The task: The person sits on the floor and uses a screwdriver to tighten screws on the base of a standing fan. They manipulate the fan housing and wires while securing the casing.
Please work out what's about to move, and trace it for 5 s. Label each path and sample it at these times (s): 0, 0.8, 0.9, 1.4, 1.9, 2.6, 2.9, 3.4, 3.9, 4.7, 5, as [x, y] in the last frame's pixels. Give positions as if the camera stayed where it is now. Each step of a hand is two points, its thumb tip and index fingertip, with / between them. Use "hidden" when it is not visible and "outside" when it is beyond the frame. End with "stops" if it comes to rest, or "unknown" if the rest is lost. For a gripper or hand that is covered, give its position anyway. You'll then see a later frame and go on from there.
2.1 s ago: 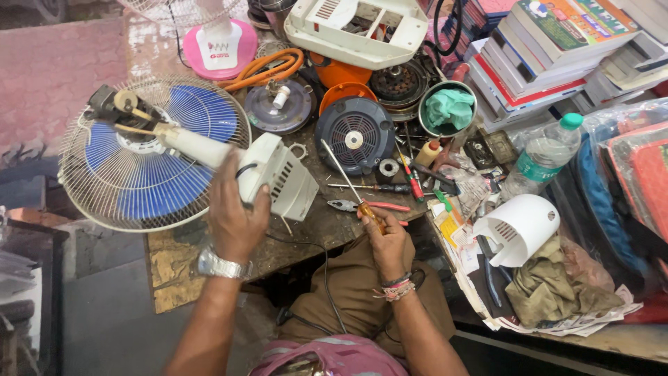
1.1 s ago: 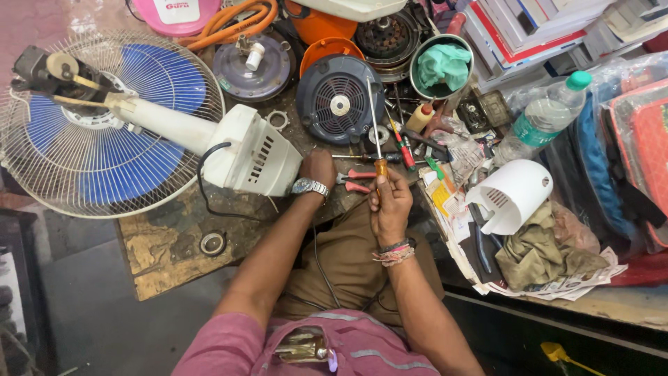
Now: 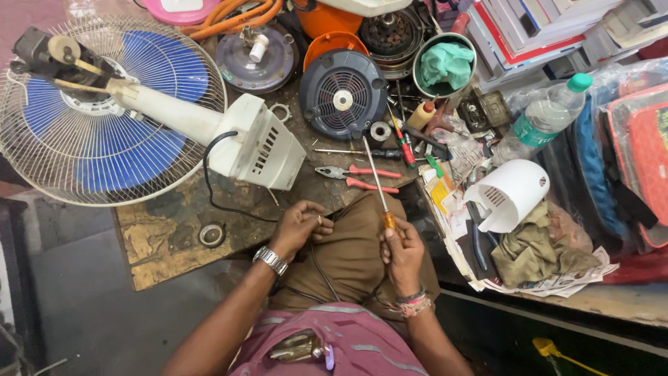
white fan with blue blades: [179, 115] [179, 115] [179, 115] [179, 115] [179, 115] [179, 115] [173, 114] [162, 100] stops
long screwdriver with amber handle: [381, 195] [356, 241] [358, 240] [358, 240] [353, 235] [368, 223] [367, 217] [346, 217] [337, 211] [338, 186] [344, 193]
left hand: [317, 218]/[320, 213] [297, 197]/[303, 191] [297, 197]/[303, 190] [299, 194]/[305, 186] [299, 191]/[305, 184] [283, 205]/[269, 197] [288, 178]/[256, 165] [278, 165]/[255, 156] [275, 166]/[256, 159] [278, 160]/[259, 156] [283, 161]/[263, 155]
right hand: [389, 231]/[390, 220] [375, 268]/[375, 253] [377, 267]/[378, 251] [377, 265]/[377, 250] [374, 259]/[373, 246] [386, 252]/[380, 241] [383, 246]/[380, 235] [363, 240]/[366, 224] [352, 229]/[354, 213] [380, 199]/[379, 189] [379, 204]/[384, 192]

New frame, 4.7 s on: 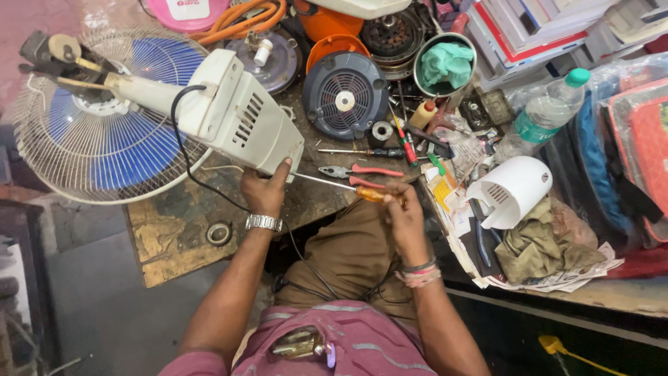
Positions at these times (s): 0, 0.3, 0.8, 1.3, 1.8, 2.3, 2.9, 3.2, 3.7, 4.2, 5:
white fan with blue blades: [169, 100] [173, 103] [174, 103] [170, 100] [165, 97] [170, 97] [178, 100] [181, 101] [182, 104] [172, 96] [177, 102]
long screwdriver with amber handle: [345, 187] [352, 193] [353, 191] [348, 196] [348, 199] [348, 198] [349, 197] [349, 202] [350, 203] [358, 198] [353, 194]
right hand: [387, 199]/[387, 189] [387, 204]/[392, 192] [393, 201]/[399, 192] [388, 204]/[387, 207] [365, 213]/[365, 199] [361, 207]/[364, 205] [364, 211]/[375, 201] [362, 206]/[368, 212] [367, 205]/[367, 208] [380, 212]/[380, 201] [367, 205]/[372, 197]

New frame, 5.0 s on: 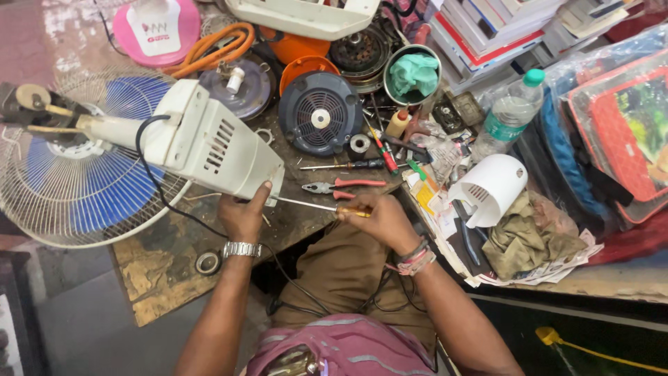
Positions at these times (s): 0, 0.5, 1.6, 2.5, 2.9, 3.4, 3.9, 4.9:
white fan with blue blades: [141, 135] [139, 134] [146, 139] [165, 144] stops
long screwdriver with amber handle: [328, 208] [328, 217] [327, 216] [327, 214] [326, 215] [336, 215] [337, 204] [342, 210]
left hand: [267, 184]/[250, 180] [267, 182]/[248, 175] [269, 187]/[244, 179] [277, 200]/[261, 190] [277, 199]/[252, 189] [277, 196]/[253, 190] [274, 197]/[254, 192] [298, 224]/[302, 224]
right hand: [342, 217]/[346, 209] [343, 221]/[343, 222] [341, 232]/[345, 221] [339, 220]/[342, 215] [339, 222]/[343, 212] [352, 226]/[354, 217] [350, 216]/[356, 210] [354, 224]/[360, 213]

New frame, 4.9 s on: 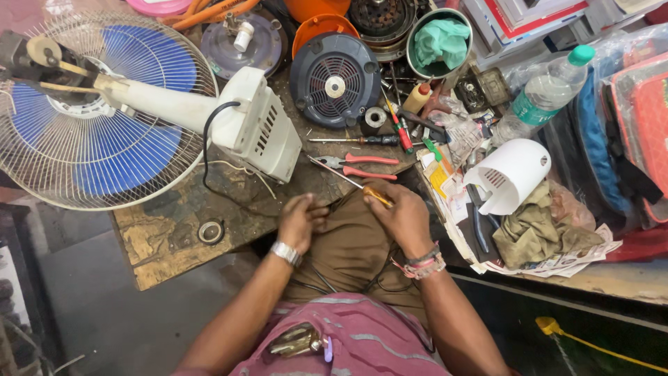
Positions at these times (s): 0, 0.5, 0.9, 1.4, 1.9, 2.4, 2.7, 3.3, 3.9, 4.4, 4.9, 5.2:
long screwdriver with amber handle: [355, 184] [370, 197] [368, 195] [378, 195] [369, 200] [365, 199] [362, 195] [368, 185] [359, 170] [353, 167] [346, 163] [347, 163]
left hand: [307, 194]/[310, 195] [312, 161]/[319, 158] [309, 153]/[313, 149] [325, 165]/[331, 160] [313, 155]/[313, 145] [311, 152]/[311, 142] [308, 149]/[310, 138] [284, 187]/[262, 187] [286, 155]/[260, 148] stops
right hand: [367, 199]/[374, 188] [386, 217]/[391, 205] [386, 216]/[393, 204] [395, 219]/[402, 207] [386, 224]/[393, 212] [384, 219]/[381, 216] [379, 219]/[384, 211] [387, 210]/[387, 201] [379, 189]/[385, 176] [375, 183]/[381, 169] [367, 177]/[373, 164] [372, 169]/[381, 164]

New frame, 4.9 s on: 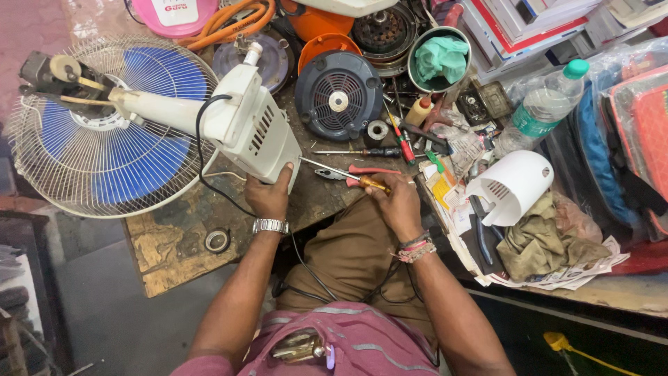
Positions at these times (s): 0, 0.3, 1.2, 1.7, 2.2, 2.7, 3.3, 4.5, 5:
long screwdriver with amber handle: [350, 175] [351, 176] [356, 164] [358, 164] [358, 162] [359, 167] [359, 164] [357, 168] [356, 170]
right hand: [369, 189]/[375, 177] [375, 182]/[385, 177] [398, 169]/[395, 172] [395, 165]/[400, 157] [391, 159]/[390, 166] [401, 159]/[392, 172] [398, 171]/[401, 162] [397, 165]/[393, 168] [397, 182]/[398, 170]

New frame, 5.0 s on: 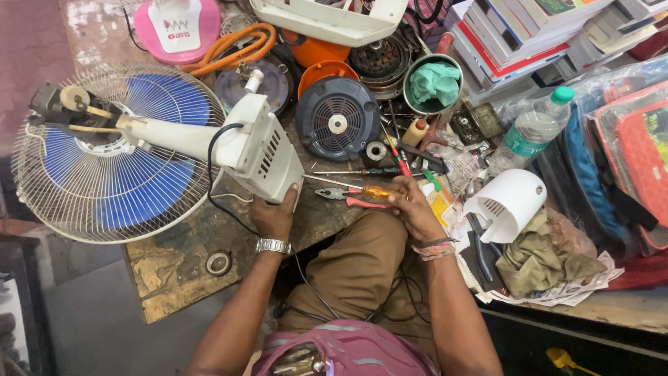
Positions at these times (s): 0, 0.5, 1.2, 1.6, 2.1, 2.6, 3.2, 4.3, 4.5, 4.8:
long screwdriver with amber handle: [354, 187] [355, 184] [355, 185] [355, 184] [353, 188] [378, 183] [392, 209] [390, 211] [388, 209] [381, 211]
left hand: [294, 187]/[276, 180] [294, 188]/[275, 183] [295, 187]/[276, 182] [295, 188]/[276, 184] [295, 191]/[274, 185] [294, 200]/[270, 189] [311, 234]/[292, 220] [346, 180]/[340, 178] [343, 197]/[343, 194] [320, 215]/[322, 215]
right hand: [394, 198]/[394, 186] [390, 195]/[393, 189] [387, 185]/[385, 193] [386, 196]/[391, 184] [388, 189]/[392, 198] [415, 202]/[409, 205] [390, 248]/[387, 232] [388, 245]/[383, 233] [387, 245]/[382, 234] [381, 246]/[377, 235]

